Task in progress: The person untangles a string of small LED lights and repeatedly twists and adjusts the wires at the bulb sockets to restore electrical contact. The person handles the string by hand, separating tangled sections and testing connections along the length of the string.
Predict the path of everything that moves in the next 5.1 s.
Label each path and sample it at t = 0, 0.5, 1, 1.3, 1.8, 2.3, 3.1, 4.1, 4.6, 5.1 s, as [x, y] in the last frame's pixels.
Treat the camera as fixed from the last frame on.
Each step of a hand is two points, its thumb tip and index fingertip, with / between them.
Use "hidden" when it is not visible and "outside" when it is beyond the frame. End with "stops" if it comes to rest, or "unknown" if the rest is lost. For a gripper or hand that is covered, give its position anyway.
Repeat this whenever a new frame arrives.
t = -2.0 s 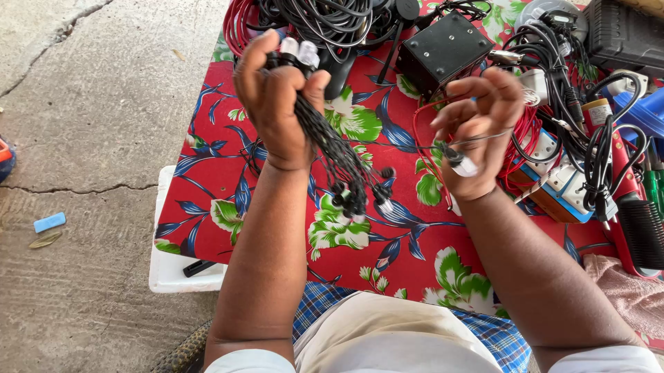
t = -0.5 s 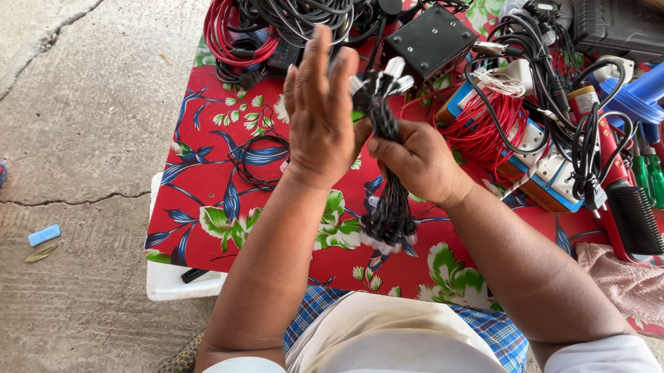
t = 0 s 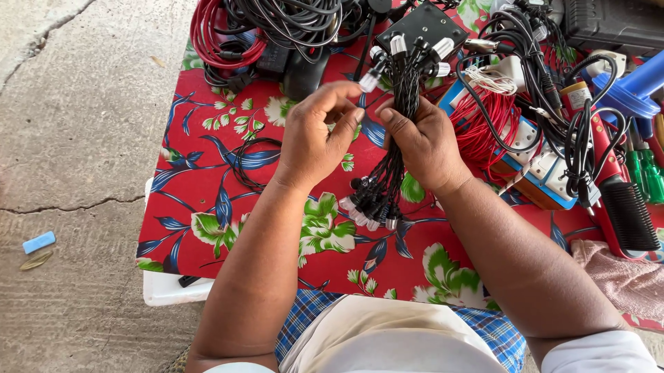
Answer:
bundle of black-wired LED string lights: [402, 130] [397, 132] [424, 121] [427, 118] [441, 120] [327, 163] [379, 168] [412, 130] [419, 125] [411, 125]
left hand: [360, 111]/[358, 93] [382, 128]/[378, 105] [393, 152]/[391, 124] [406, 177]/[398, 132] [396, 181]/[396, 163] [333, 91]/[301, 112] [372, 116]/[360, 120] [324, 111]/[315, 65] [383, 140]/[370, 130] [405, 192]/[403, 149]
right hand: [387, 111]/[383, 116] [387, 115]/[383, 114] [426, 94]/[419, 98] [434, 99]/[426, 97] [428, 124]/[422, 121] [359, 157]/[358, 146] [356, 165]/[363, 168] [413, 103]/[401, 109] [428, 97]/[413, 100] [402, 124]/[392, 121]

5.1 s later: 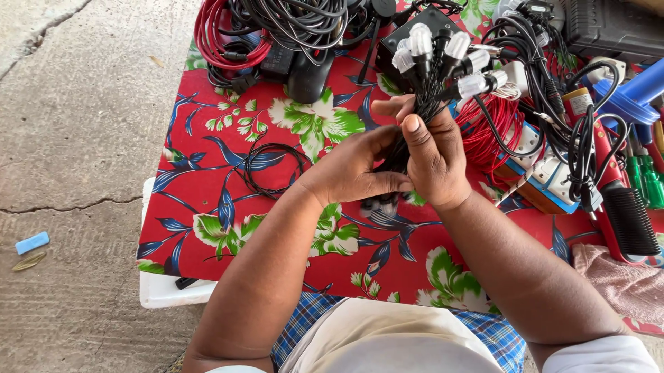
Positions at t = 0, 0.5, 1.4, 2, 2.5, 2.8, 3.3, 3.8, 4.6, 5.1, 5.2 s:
bundle of black-wired LED string lights: [420, 122] [475, 112] [408, 146] [392, 147] [366, 137] [342, 120] [323, 113] [326, 114] [333, 114] [320, 109] [321, 111]
left hand: [413, 190]/[411, 147] [364, 95]/[376, 97] [397, 183]/[388, 184] [397, 143]/[405, 144] [377, 109]/[385, 128] [344, 88]/[358, 113] [315, 76]/[335, 96] [320, 76]/[340, 100] [320, 87]/[349, 100] [326, 80]/[339, 76] [331, 85]/[341, 85]
right hand: [412, 121]/[402, 118] [521, 79]/[488, 86] [436, 132]/[416, 120] [400, 137]/[389, 136] [415, 125]/[400, 86] [455, 82]/[420, 84] [424, 98]/[416, 100] [416, 100]/[413, 99] [412, 103]/[382, 105] [389, 120]/[391, 114] [397, 118]/[400, 115]

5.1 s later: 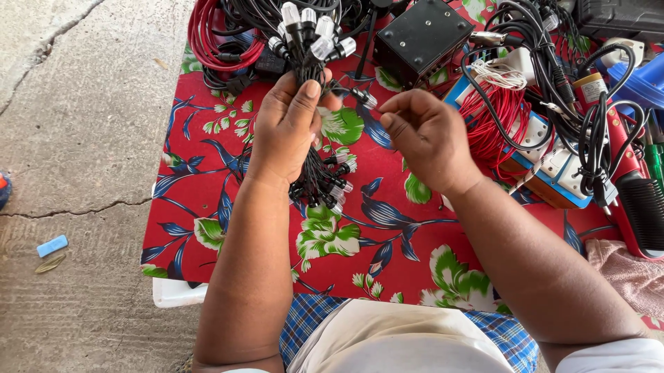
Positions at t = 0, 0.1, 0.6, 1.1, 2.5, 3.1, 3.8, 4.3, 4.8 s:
bundle of black-wired LED string lights: [310, 112] [312, 114] [338, 145] [365, 172] [314, 126] [340, 148] [325, 137] [336, 143] [335, 154]
left hand: [313, 83]/[328, 77] [319, 87]/[331, 86] [372, 138]/[357, 126] [390, 178]/[395, 164] [339, 102]/[326, 86] [377, 152]/[372, 132] [357, 124]/[352, 110] [369, 139]/[368, 118] [374, 150]/[370, 137]
right hand: [383, 120]/[385, 113] [391, 117]/[395, 113] [390, 129]/[397, 124] [411, 107]/[416, 103] [372, 142]/[374, 138] [393, 118]/[401, 114] [388, 116]/[392, 117] [392, 109]/[399, 106] [391, 114]/[398, 113]

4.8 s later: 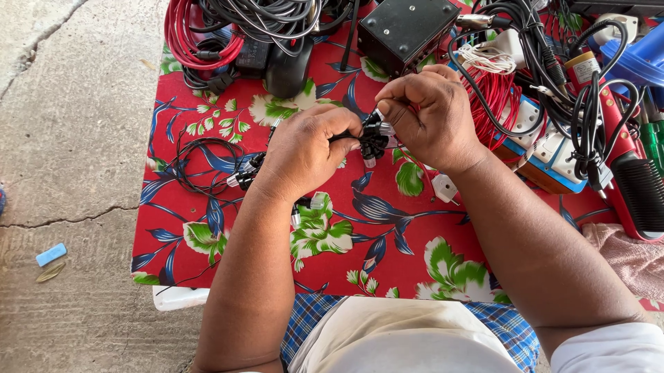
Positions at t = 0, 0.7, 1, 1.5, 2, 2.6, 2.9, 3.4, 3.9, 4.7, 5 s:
bundle of black-wired LED string lights: [322, 150] [331, 133] [314, 117] [308, 123] [330, 154] [321, 131] [310, 127] [322, 132] [324, 135] [330, 154] [337, 172]
left hand: [361, 143]/[356, 131] [346, 131]/[337, 102] [325, 92]/[314, 79] [324, 90]/[316, 78] [362, 153]/[354, 140] [328, 100]/[319, 88] [317, 88]/[304, 78] [340, 102]/[331, 84] [342, 109]/[347, 91] [365, 136]/[362, 124] [368, 172]/[362, 158]
right hand: [376, 106]/[384, 104] [375, 141]/[367, 121] [348, 148]/[350, 141] [348, 146]/[352, 137] [385, 99]/[392, 91] [362, 142]/[359, 134] [349, 146]/[349, 135] [373, 116]/[379, 113] [370, 116]/[373, 111] [379, 104]/[381, 97] [389, 126]/[380, 124]

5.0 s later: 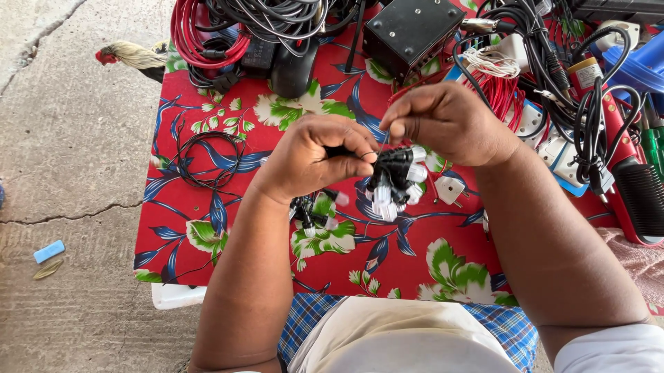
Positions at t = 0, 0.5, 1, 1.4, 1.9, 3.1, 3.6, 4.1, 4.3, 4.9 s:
bundle of black-wired LED string lights: [342, 171] [335, 140] [335, 141] [334, 149] [336, 150] stops
left hand: [373, 171]/[368, 158] [334, 99]/[330, 91] [347, 99]/[343, 88] [358, 113]/[361, 101] [363, 120]/[363, 112] [371, 112]/[363, 120] [365, 114]/[367, 102] [362, 122]/[362, 116] [362, 121]/[360, 117] [359, 119]/[356, 115]
right hand: [394, 126]/[385, 124] [362, 139]/[353, 139] [367, 121]/[378, 118] [368, 123]/[372, 119] [366, 120]/[374, 112] [365, 129]/[375, 125] [375, 127]/[378, 120] [371, 130]/[375, 120] [371, 123]/[374, 118] [369, 120]/[364, 109]

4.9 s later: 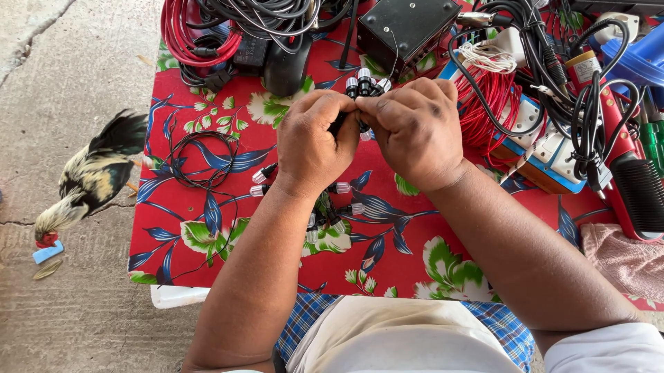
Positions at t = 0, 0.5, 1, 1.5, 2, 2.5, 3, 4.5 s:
left hand: [355, 113]/[352, 109] [352, 108]/[355, 102] [361, 111]/[356, 111] [347, 118]/[344, 99] [353, 105]/[346, 107] [339, 96]/[331, 104] [341, 100]/[334, 104] [356, 119]/[363, 110]
right hand: [365, 114]/[360, 103] [373, 112]/[372, 108] [369, 111]/[372, 106] [377, 105]/[378, 103] [368, 112]/[371, 110] [384, 115]/[375, 114] [373, 113]/[378, 112] [364, 118]/[358, 117]

